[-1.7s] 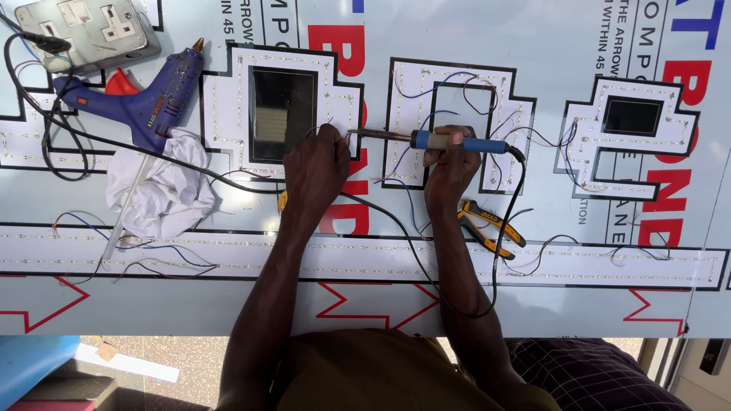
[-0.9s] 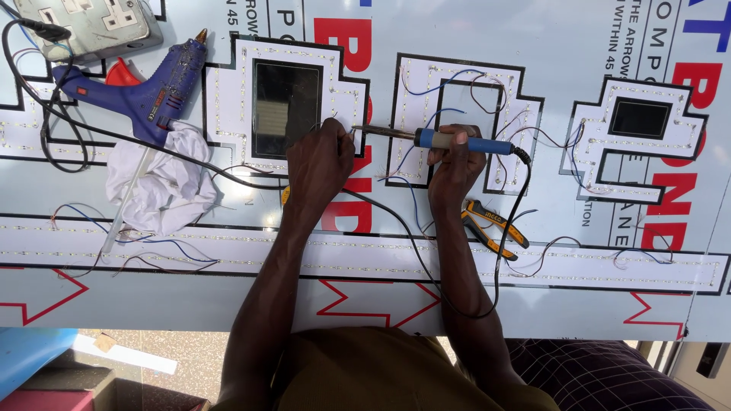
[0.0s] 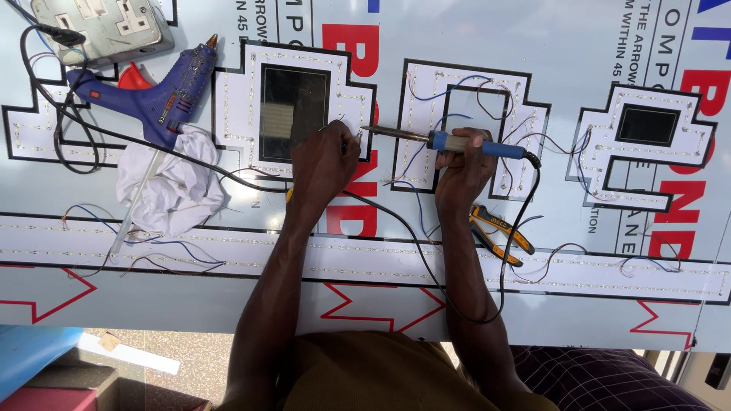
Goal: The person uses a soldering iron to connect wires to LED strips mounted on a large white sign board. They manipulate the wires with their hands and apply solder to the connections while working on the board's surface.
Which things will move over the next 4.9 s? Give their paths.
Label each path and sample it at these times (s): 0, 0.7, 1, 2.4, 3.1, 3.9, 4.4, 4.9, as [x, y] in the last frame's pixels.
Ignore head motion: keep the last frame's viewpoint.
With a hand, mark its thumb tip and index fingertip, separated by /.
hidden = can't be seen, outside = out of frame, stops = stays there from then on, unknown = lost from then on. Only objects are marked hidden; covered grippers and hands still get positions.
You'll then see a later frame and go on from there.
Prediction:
blue-handled soldering iron: [448, 142] [451, 141] [455, 142] [459, 136] [478, 142] [608, 275] [636, 339] [636, 401]
spool of solder wire: [289, 196] [289, 196] [289, 196] hidden [204, 251] [254, 259] [281, 267] [360, 322]
left hand: [361, 139]/[347, 143] [353, 141]/[348, 146] [355, 141]/[349, 145] [322, 207]/[313, 175] [196, 254]/[172, 240] [226, 254]/[250, 247] [267, 258]/[288, 252] [365, 331]/[367, 311]
right hand: [480, 139]/[461, 137] [484, 137]/[458, 133] [488, 136]/[460, 131] [495, 131]/[466, 123] [517, 144]/[487, 132] [627, 321]/[627, 287] [629, 366]/[640, 340] outside/[642, 403]

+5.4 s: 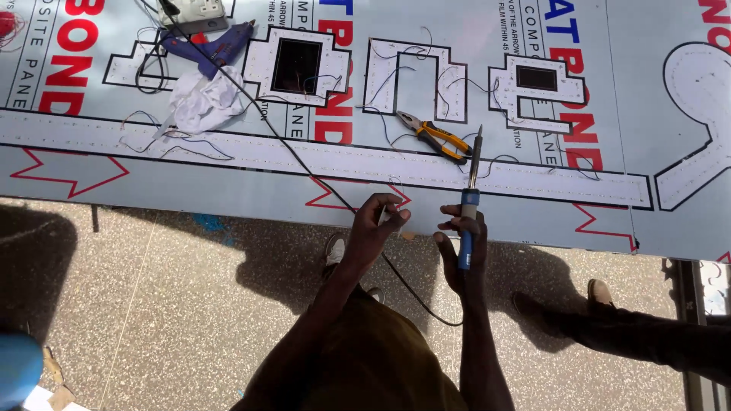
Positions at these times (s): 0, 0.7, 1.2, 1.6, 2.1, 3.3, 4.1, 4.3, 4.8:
blue-handled soldering iron: [469, 202] [404, 159] [353, 130] [373, 148] [410, 157] [409, 150] [440, 155] [444, 156] [411, 153]
spool of solder wire: [388, 213] [354, 188] [272, 137] [286, 138] [322, 147] [344, 180] [334, 176] [334, 173] [332, 137]
left hand: [406, 213]/[398, 203] [366, 195]/[361, 176] [281, 143]/[281, 128] [293, 146]/[296, 132] [330, 151]/[333, 143] [344, 167]/[343, 171] [349, 153]/[352, 149] [348, 147]/[354, 146] [321, 113]/[327, 119]
right hand: [437, 235]/[452, 225] [366, 192]/[384, 180] [324, 153]/[333, 141] [343, 165]/[350, 153] [381, 175]/[387, 164] [389, 170]/[388, 162] [419, 172]/[422, 169] [426, 172]/[429, 171] [404, 172]/[403, 160]

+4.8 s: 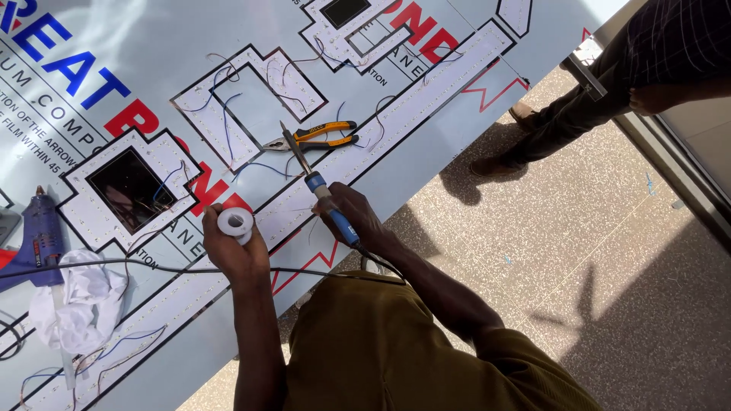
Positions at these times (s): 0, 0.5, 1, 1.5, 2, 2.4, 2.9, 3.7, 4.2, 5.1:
blue-handled soldering iron: [316, 185] [262, 230] [281, 184] [259, 223] [271, 197] [273, 207] [269, 204] [306, 163] [301, 169] [207, 217]
spool of solder wire: [235, 223] [231, 219] [252, 236] [222, 217] [264, 244] [224, 235] [265, 223] [264, 236] [268, 210] [195, 250]
left hand: [204, 213]/[215, 213] [189, 215]/[208, 194] [208, 213]/[212, 205] [161, 231]/[183, 209] [209, 220]/[242, 226] [176, 213]/[194, 214] [226, 213]/[237, 194] [291, 226]/[277, 226] [230, 199]/[246, 206] [181, 257]/[181, 247]
right hand: [326, 205]/[316, 197] [272, 258]/[265, 253] [283, 210]/[285, 203] [276, 254]/[270, 240] [285, 225]/[280, 202] [283, 237]/[272, 231] [277, 232]/[270, 227] [317, 193]/[308, 190] [289, 239]/[298, 207] [190, 266]/[192, 251]

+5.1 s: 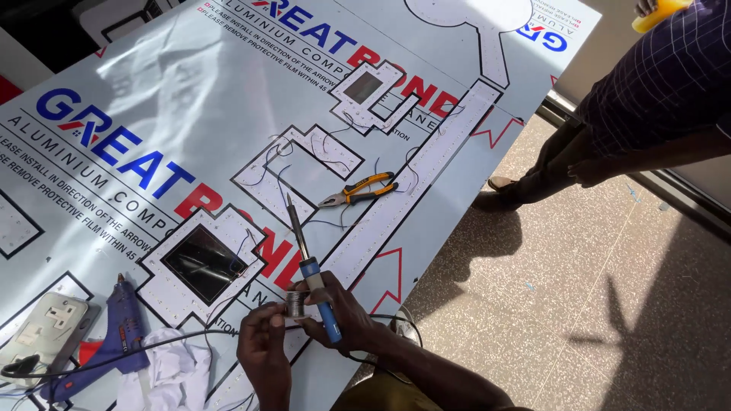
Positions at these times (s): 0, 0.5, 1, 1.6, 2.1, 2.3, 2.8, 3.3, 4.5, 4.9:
blue-handled soldering iron: [311, 271] [255, 325] [216, 359] [167, 325] [146, 347] [129, 355] [184, 301] [199, 303] [283, 266] [278, 263]
spool of solder wire: [296, 306] [251, 352] [219, 383] [172, 362] [150, 391] [129, 406] [176, 346] [190, 347] [279, 306] [277, 299]
blue hot glue gun: [119, 340] [119, 340] [119, 340] [119, 340] [119, 340] [119, 340] [119, 340] [145, 325] outside outside
left hand: [278, 317]/[275, 308] [230, 362]/[236, 350] [197, 385]/[204, 379] [35, 390]/outside [84, 347]/[4, 337] [83, 347]/outside [86, 381]/[70, 368] [129, 368]/[111, 345] outside outside
right hand: [299, 319]/[306, 302] [247, 362]/[248, 359] [215, 401]/[212, 383] [172, 363]/[166, 363] [149, 392]/[151, 379] [130, 405]/[133, 389] [183, 344]/[178, 328] [196, 349]/[197, 327] [284, 316]/[274, 290] [286, 314]/[270, 285]

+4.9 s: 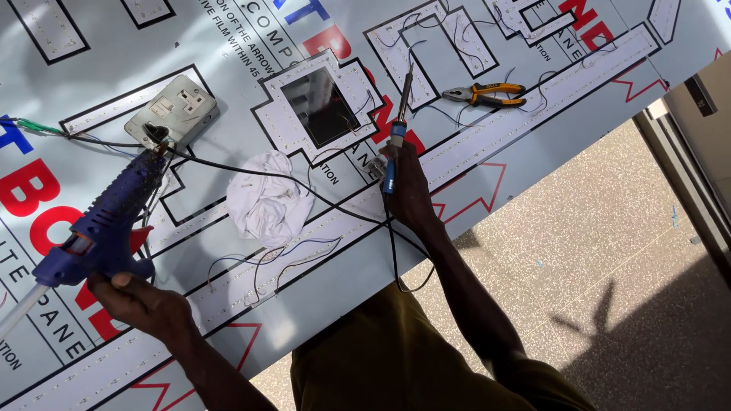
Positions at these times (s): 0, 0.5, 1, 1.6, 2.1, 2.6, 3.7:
blue-handled soldering iron: [399, 130] [367, 143] [353, 182] [359, 125] [314, 138] [320, 130] [251, 12]
spool of solder wire: [380, 166] [360, 169] [375, 170] stops
blue hot glue gun: [105, 228] [85, 248] [177, 192] [259, 165] [286, 147] [291, 139] outside
yellow and black pliers: [484, 95] [484, 95] [484, 95] [484, 95] [484, 95] [475, 96] outside
left hand: [113, 279]/[109, 260] [148, 259]/[98, 249] [218, 217]/[192, 198] [314, 189]/[292, 186] [332, 173]/[315, 167] [331, 166]/[313, 163] [263, 28]/[245, 30]
right hand: [386, 182]/[384, 148] [351, 188]/[364, 150] [360, 224]/[347, 186] [351, 168]/[357, 162] [355, 162]/[347, 152] [478, 111]/[480, 99] [269, 20]/[268, 38]

